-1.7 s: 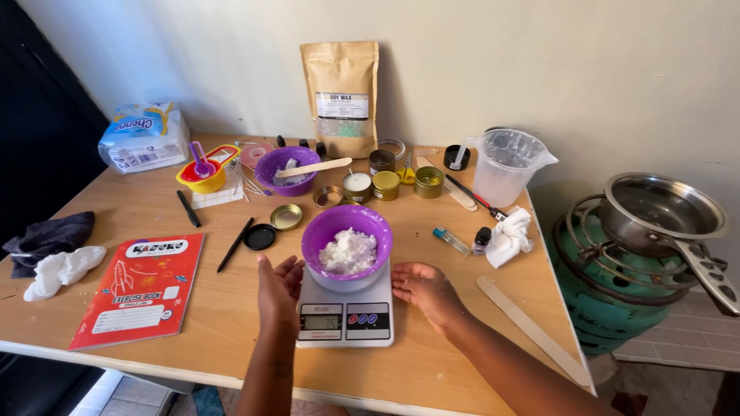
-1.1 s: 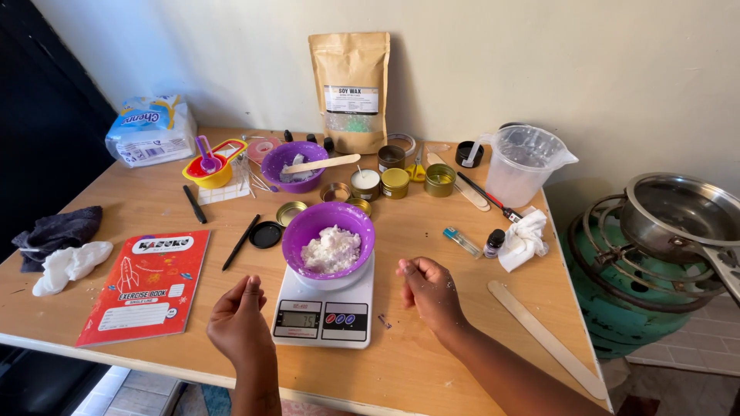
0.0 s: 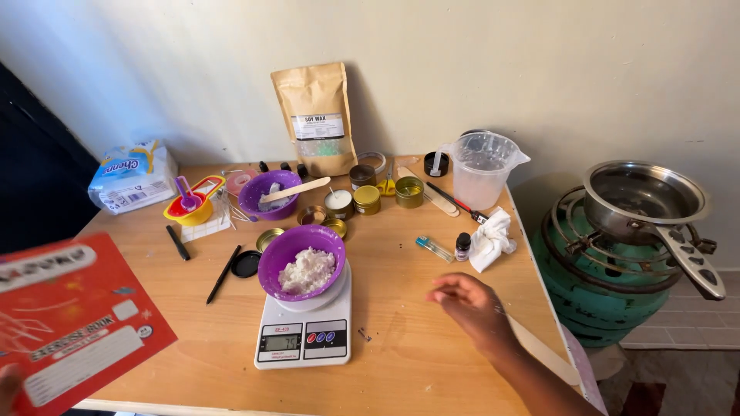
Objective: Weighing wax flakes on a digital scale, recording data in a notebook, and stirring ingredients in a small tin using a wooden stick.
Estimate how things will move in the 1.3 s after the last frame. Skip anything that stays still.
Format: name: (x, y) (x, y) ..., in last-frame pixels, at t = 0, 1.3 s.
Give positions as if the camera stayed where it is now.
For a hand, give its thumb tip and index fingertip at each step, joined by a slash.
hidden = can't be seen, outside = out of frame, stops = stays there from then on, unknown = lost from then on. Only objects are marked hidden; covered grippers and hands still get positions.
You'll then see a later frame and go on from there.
red exercise book: (72, 318) (439, 339)
large wooden stick: (539, 350) (450, 296)
left hand: (83, 346)/(73, 362) (427, 394)/(427, 378)
right hand: (438, 297)/(434, 287) (458, 289)/(444, 287)

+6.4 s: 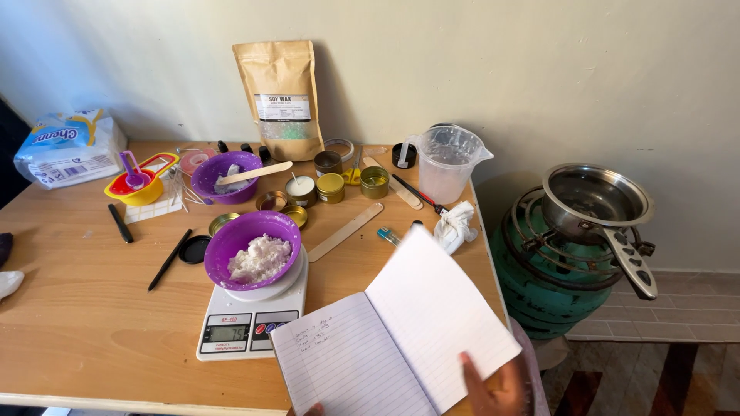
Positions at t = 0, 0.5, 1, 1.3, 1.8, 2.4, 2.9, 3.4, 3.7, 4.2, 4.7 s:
red exercise book: (395, 335) (398, 340) (405, 334) (409, 329) (417, 328) (412, 325) (421, 323) stops
slim black pen: (170, 259) (170, 259) (170, 259) (169, 258) (94, 262) (455, 348) (402, 321) (390, 341) stops
right hand: (461, 356)/(485, 341) outside/(395, 397) (432, 413)/(414, 390) (450, 410)/(428, 386) outside/(463, 391) (421, 330)/(402, 352) (372, 334)/(375, 347) (361, 364)/(377, 371) stops

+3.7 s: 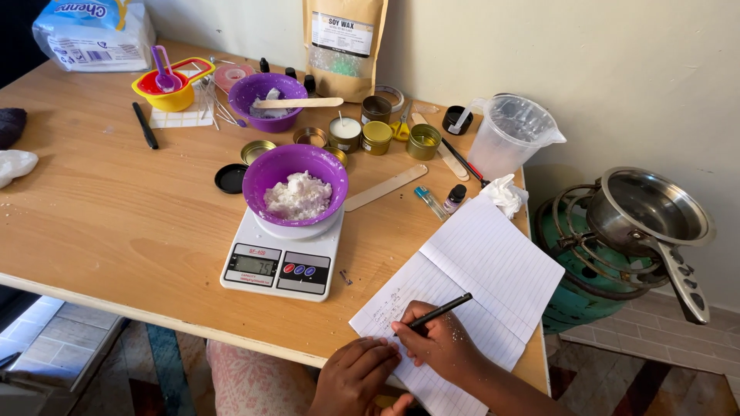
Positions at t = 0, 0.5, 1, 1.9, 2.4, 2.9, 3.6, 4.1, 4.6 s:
slim black pen: (434, 314) (435, 313) (435, 312) (439, 308) (443, 304) (465, 292) (443, 299) (437, 302) (436, 299)
left hand: (417, 394)/(400, 356) (408, 375)/(401, 359) (407, 371)/(401, 359) (406, 367)/(402, 361) (404, 364)/(402, 363) (407, 393)/(414, 376) (408, 376)/(408, 354) (401, 364)/(407, 353) (399, 359)/(404, 349)
right hand: (394, 325)/(408, 337) (396, 326)/(412, 339) (397, 322)/(412, 337) (400, 319)/(414, 334) (402, 316)/(415, 330) (420, 299)/(428, 312) (400, 312)/(411, 325) stops

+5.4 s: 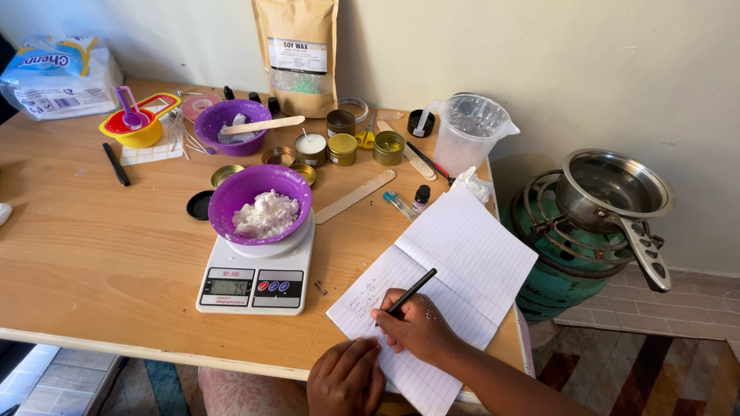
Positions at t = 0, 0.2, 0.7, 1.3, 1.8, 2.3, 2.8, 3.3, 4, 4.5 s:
slim black pen: (406, 296) (406, 297) (405, 297) (406, 294) (408, 295) (409, 293) (410, 292) (412, 292) (417, 289) (420, 286)
right hand: (373, 312)/(385, 323) (372, 313)/(386, 325) (370, 314)/(386, 326) (375, 311)/(388, 323) (374, 311)/(387, 324) (376, 308)/(390, 320) (376, 308)/(388, 320) (379, 305)/(391, 317) (384, 301)/(394, 314) (386, 298)/(395, 311)

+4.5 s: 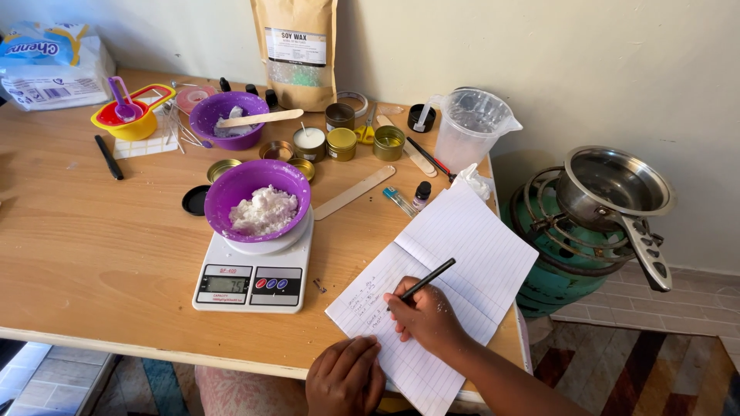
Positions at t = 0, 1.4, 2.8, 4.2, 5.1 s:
slim black pen: (421, 284) (420, 285) (407, 298) (407, 294) (411, 293)
right hand: (386, 296)/(396, 309) (388, 295)/(397, 309) (374, 317)/(389, 330) (377, 311)/(392, 325) (381, 306)/(394, 319)

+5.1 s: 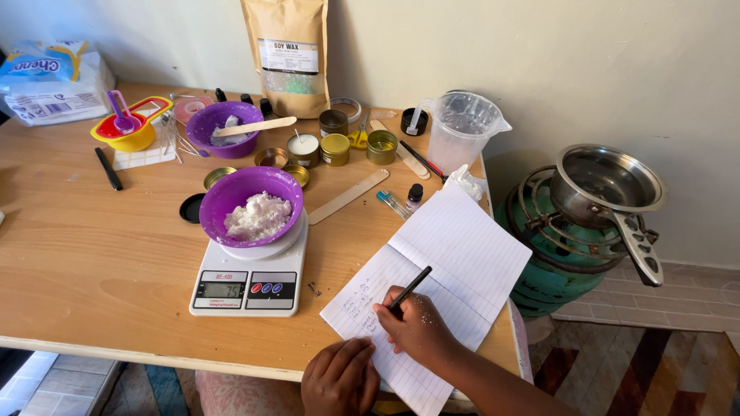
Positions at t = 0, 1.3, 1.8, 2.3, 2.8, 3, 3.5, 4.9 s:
right hand: (375, 307)/(388, 320) (380, 303)/(391, 316) (371, 319)/(386, 333) (371, 322)/(383, 335) (373, 316)/(387, 331) (375, 314)/(389, 329) (377, 313)/(391, 327) (380, 307)/(394, 319)

